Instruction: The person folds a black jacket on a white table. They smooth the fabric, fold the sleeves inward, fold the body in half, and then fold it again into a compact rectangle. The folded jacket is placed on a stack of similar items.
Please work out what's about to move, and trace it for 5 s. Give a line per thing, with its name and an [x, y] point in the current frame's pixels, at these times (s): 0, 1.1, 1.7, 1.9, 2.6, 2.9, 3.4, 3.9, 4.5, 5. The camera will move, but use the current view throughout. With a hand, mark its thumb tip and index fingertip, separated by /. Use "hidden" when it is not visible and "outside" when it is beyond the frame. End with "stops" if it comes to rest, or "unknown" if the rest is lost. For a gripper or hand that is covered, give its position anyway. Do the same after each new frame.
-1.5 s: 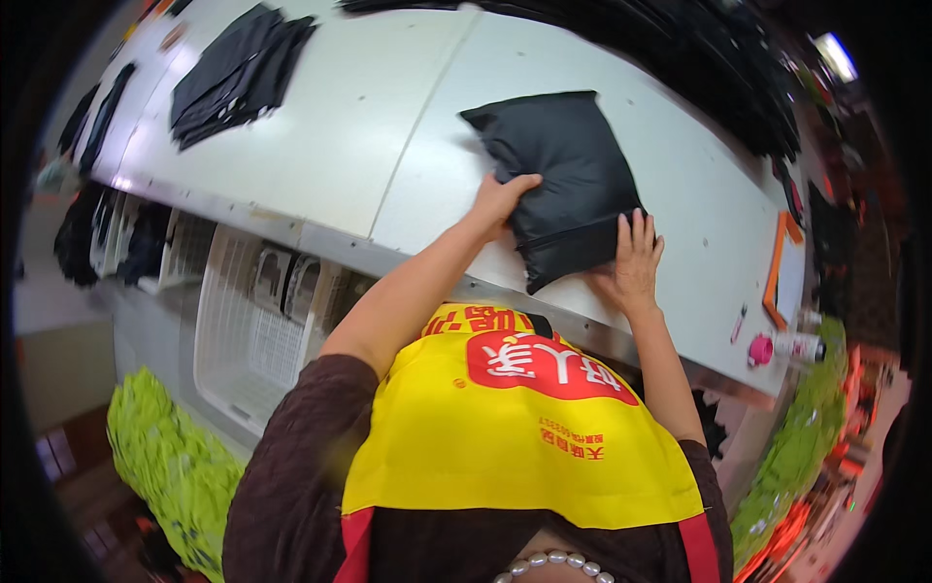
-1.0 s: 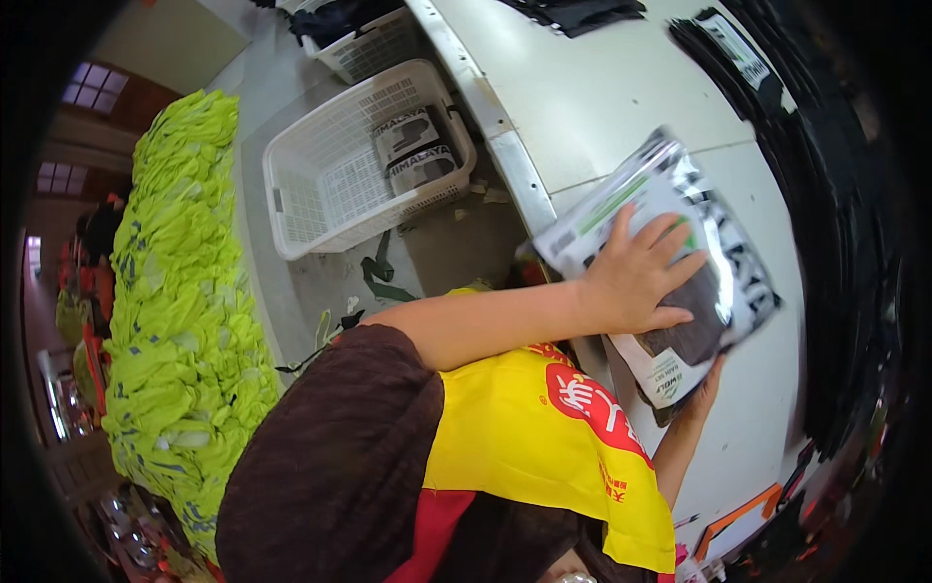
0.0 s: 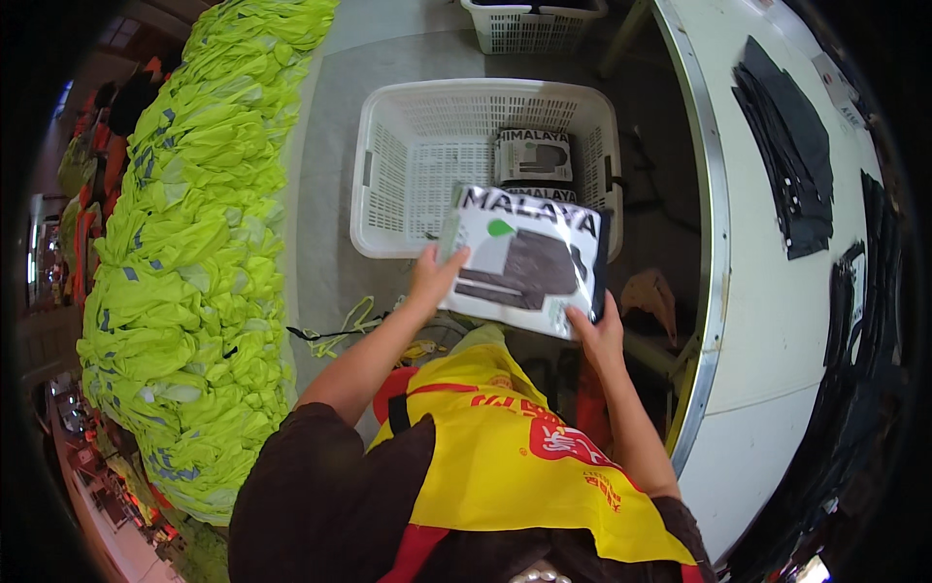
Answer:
black garment package with HIMALAYA label: [524, 259] [704, 500] stops
black hooded jacket: hidden hidden outside [538, 578] [552, 555] outside outside outside [648, 571] [730, 579]
left hand: [463, 251]/[453, 249] [633, 406]/[636, 396] [642, 576]/[658, 579] [646, 571]/[662, 576] [649, 569]/[665, 574] [649, 567]/[661, 571] outside outside [708, 486]/[703, 465] unknown
right hand: [572, 309]/[598, 288] [585, 473]/[582, 474] [518, 555]/[514, 553] [507, 573]/[498, 577] [516, 531]/[521, 525] outside outside/[654, 580] outside outside unknown

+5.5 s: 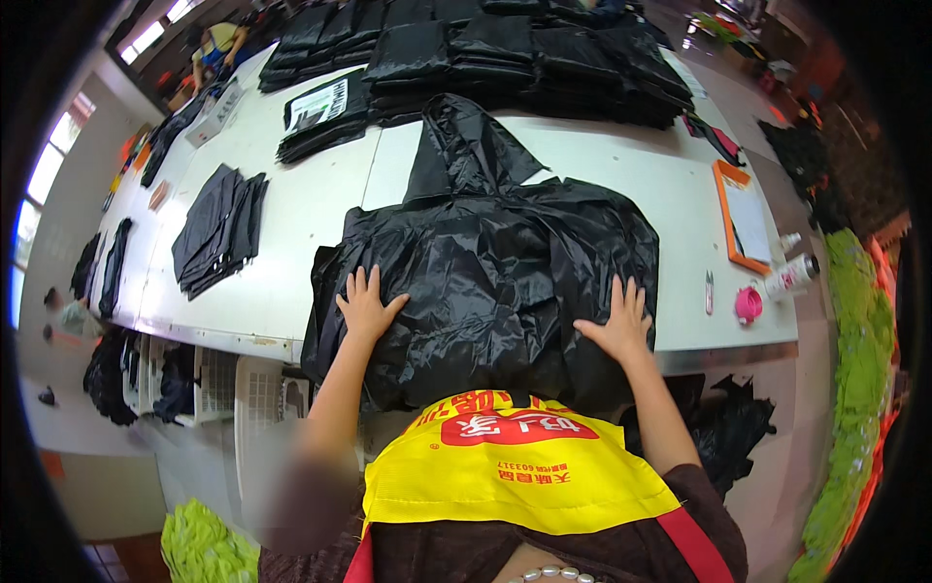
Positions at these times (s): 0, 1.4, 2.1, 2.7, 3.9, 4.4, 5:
black hooded jacket: [488, 291] [460, 277] [463, 286] [457, 263] [476, 285] [469, 287] [469, 281]
left hand: [403, 297]/[372, 266] [386, 307]/[374, 283] [441, 327]/[462, 316] [426, 292]/[431, 286] [383, 222]/[380, 210] [359, 241]/[361, 225] [354, 260]/[347, 260]
right hand: [583, 324]/[620, 280] [506, 234]/[472, 221] [530, 291]/[519, 257] [469, 312]/[472, 309] [574, 245]/[581, 244] [569, 253]/[581, 251] [495, 343]/[479, 313]

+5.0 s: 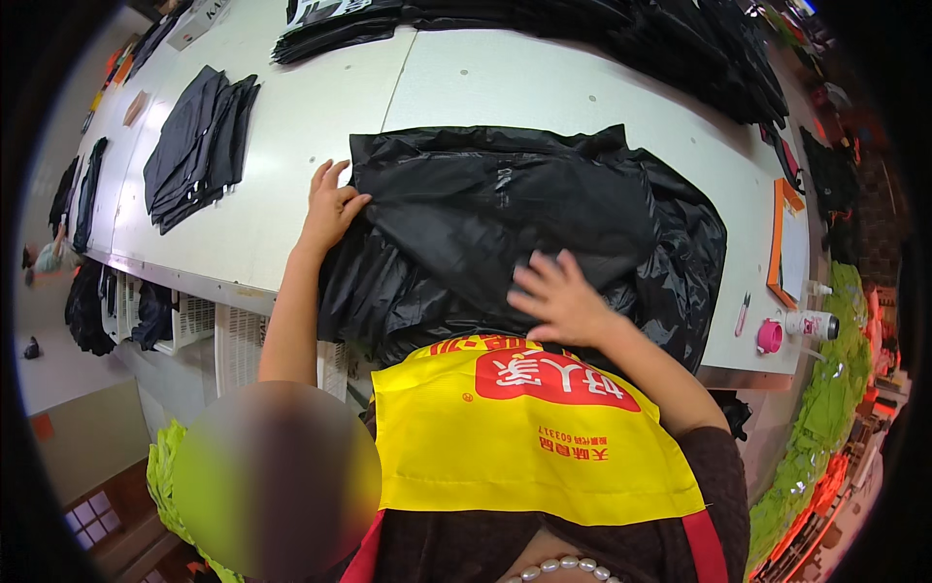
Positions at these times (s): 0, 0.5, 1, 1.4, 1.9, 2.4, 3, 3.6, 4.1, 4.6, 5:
black hooded jacket: [517, 255] [520, 258] [527, 251] [523, 247] [498, 251] [496, 247] [497, 244] [489, 248] [481, 246] [488, 248] [490, 251]
pink thread snips: [743, 315] [743, 315] [743, 315] [743, 315] [743, 315] [744, 298] [744, 281] [410, 90] [414, 94] [459, 90] [467, 157]
left hand: [365, 199]/[355, 198] [499, 227]/[503, 199] [510, 246]/[512, 212] [357, 176]/[344, 193] [369, 172]/[357, 167] [362, 153]/[365, 150] [348, 144]/[365, 139] [387, 142]/[396, 141] [432, 144]/[432, 120] [434, 149]/[436, 148] [434, 156]/[436, 143]
right hand: [534, 330]/[522, 293] [648, 180]/[664, 174] [652, 160]/[646, 152] [652, 160]/[645, 148] [656, 173]/[652, 160] [744, 242]/[763, 244] [753, 272]/[745, 271] [408, 121]/[418, 119] [416, 116]/[423, 126] [482, 80]/[464, 113] [477, 150]/[479, 184]

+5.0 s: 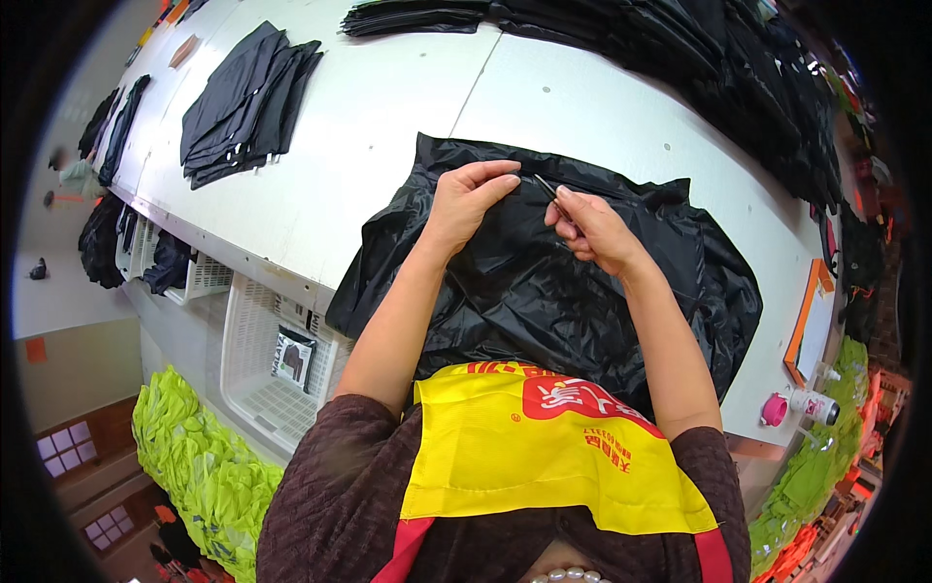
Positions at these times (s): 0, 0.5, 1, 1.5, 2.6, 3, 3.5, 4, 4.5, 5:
black hooded jacket: [542, 284] [544, 287] [558, 277] [568, 285] [551, 284] [560, 289] [557, 282] [552, 281] [551, 290] [552, 292]
pink thread snips: [555, 198] [545, 180] [781, 299] [751, 354] stops
left hand: [513, 182]/[517, 167] [519, 193]/[521, 167] [397, 152]/[396, 135] [535, 300]/[538, 254] [453, 227]/[442, 214] [543, 265]/[563, 235] [510, 251]/[514, 217] [527, 249]/[526, 204] [502, 331]/[516, 294] [507, 259]/[511, 242]
right hand: [560, 187]/[554, 222] [555, 177]/[551, 213] [779, 296]/[776, 304] [708, 313]/[698, 328] [563, 271]/[569, 233] [587, 255]/[589, 239] [534, 236]/[547, 199] [539, 264]/[556, 221] [598, 350]/[590, 323] [559, 295]/[562, 256]

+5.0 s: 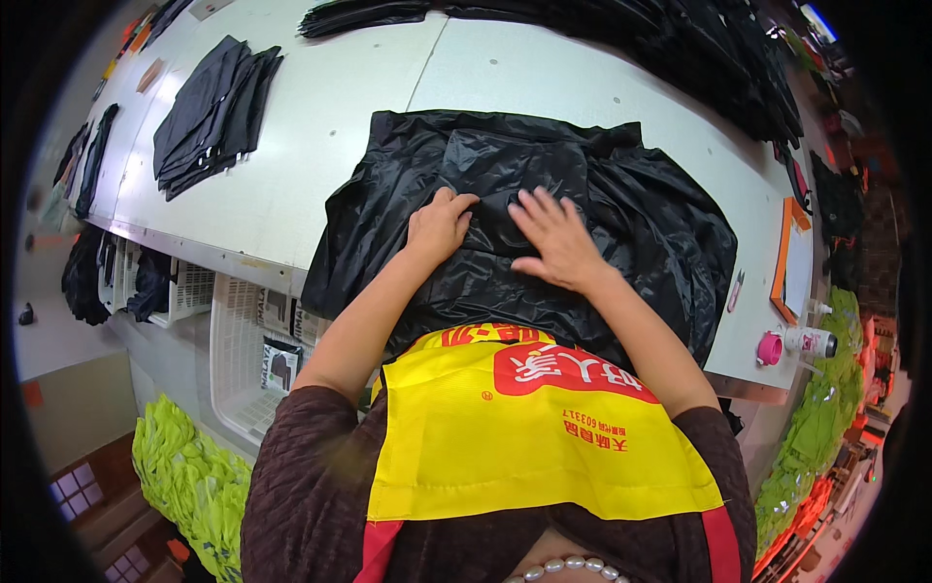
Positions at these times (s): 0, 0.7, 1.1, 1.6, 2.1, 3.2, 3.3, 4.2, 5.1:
black hooded jacket: [520, 245] [524, 241] [526, 242] [532, 236] [533, 232] [523, 228] [525, 226] [520, 216] [506, 213]
left hand: [471, 218]/[473, 202] [511, 231]/[513, 217] [509, 226]/[504, 220] [507, 220]/[505, 205] [502, 209]/[497, 199] [508, 182]/[510, 173] [510, 179]/[512, 164] [504, 163]/[509, 145] [512, 137]/[510, 135]
right hand: [527, 245]/[523, 205] [527, 238]/[526, 228] [526, 234]/[528, 221] [522, 223]/[523, 210] [519, 215]/[522, 199] [524, 185]/[524, 173] [526, 176]/[524, 169] [522, 130]/[528, 128] [458, 117]/[462, 114]

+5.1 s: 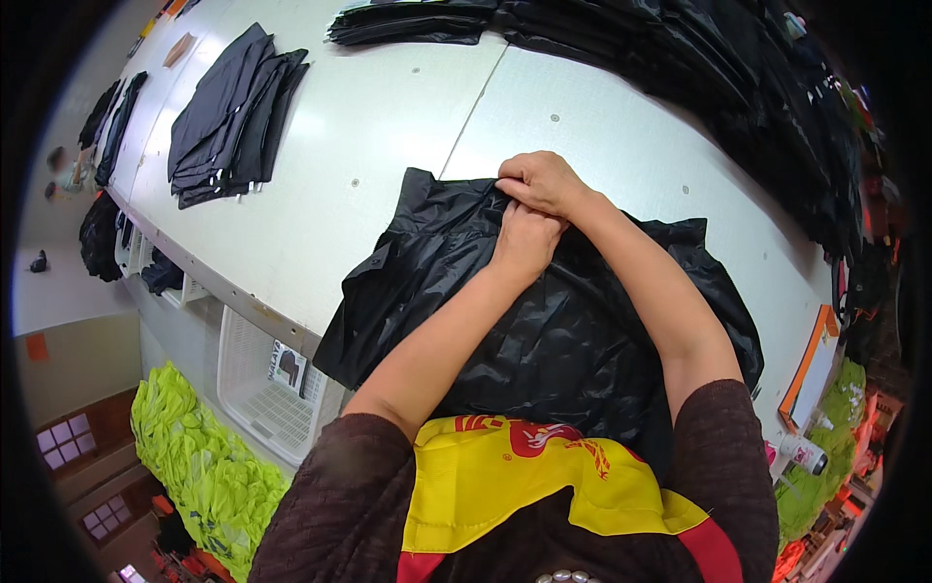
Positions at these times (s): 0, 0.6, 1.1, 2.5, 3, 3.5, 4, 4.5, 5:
black hooded jacket: [539, 313] [550, 314] [571, 321] [577, 327] [555, 321] [554, 316] [551, 319] [532, 312] [520, 318]
left hand: [562, 225]/[560, 220] [567, 207]/[557, 200] [618, 245]/[629, 231] [644, 235]/[641, 223] [655, 229]/[654, 221] [640, 217]/[638, 217] [472, 193]/[452, 180] [439, 179]/[430, 181] [416, 267]/[400, 255]
right hand: [504, 187]/[509, 181] [623, 212]/[625, 208] [626, 208]/[629, 207] [653, 230]/[652, 214] [664, 225]/[665, 220] [667, 227]/[669, 220] [671, 218]/[672, 211] [498, 215]/[501, 173] [645, 242]/[670, 210]

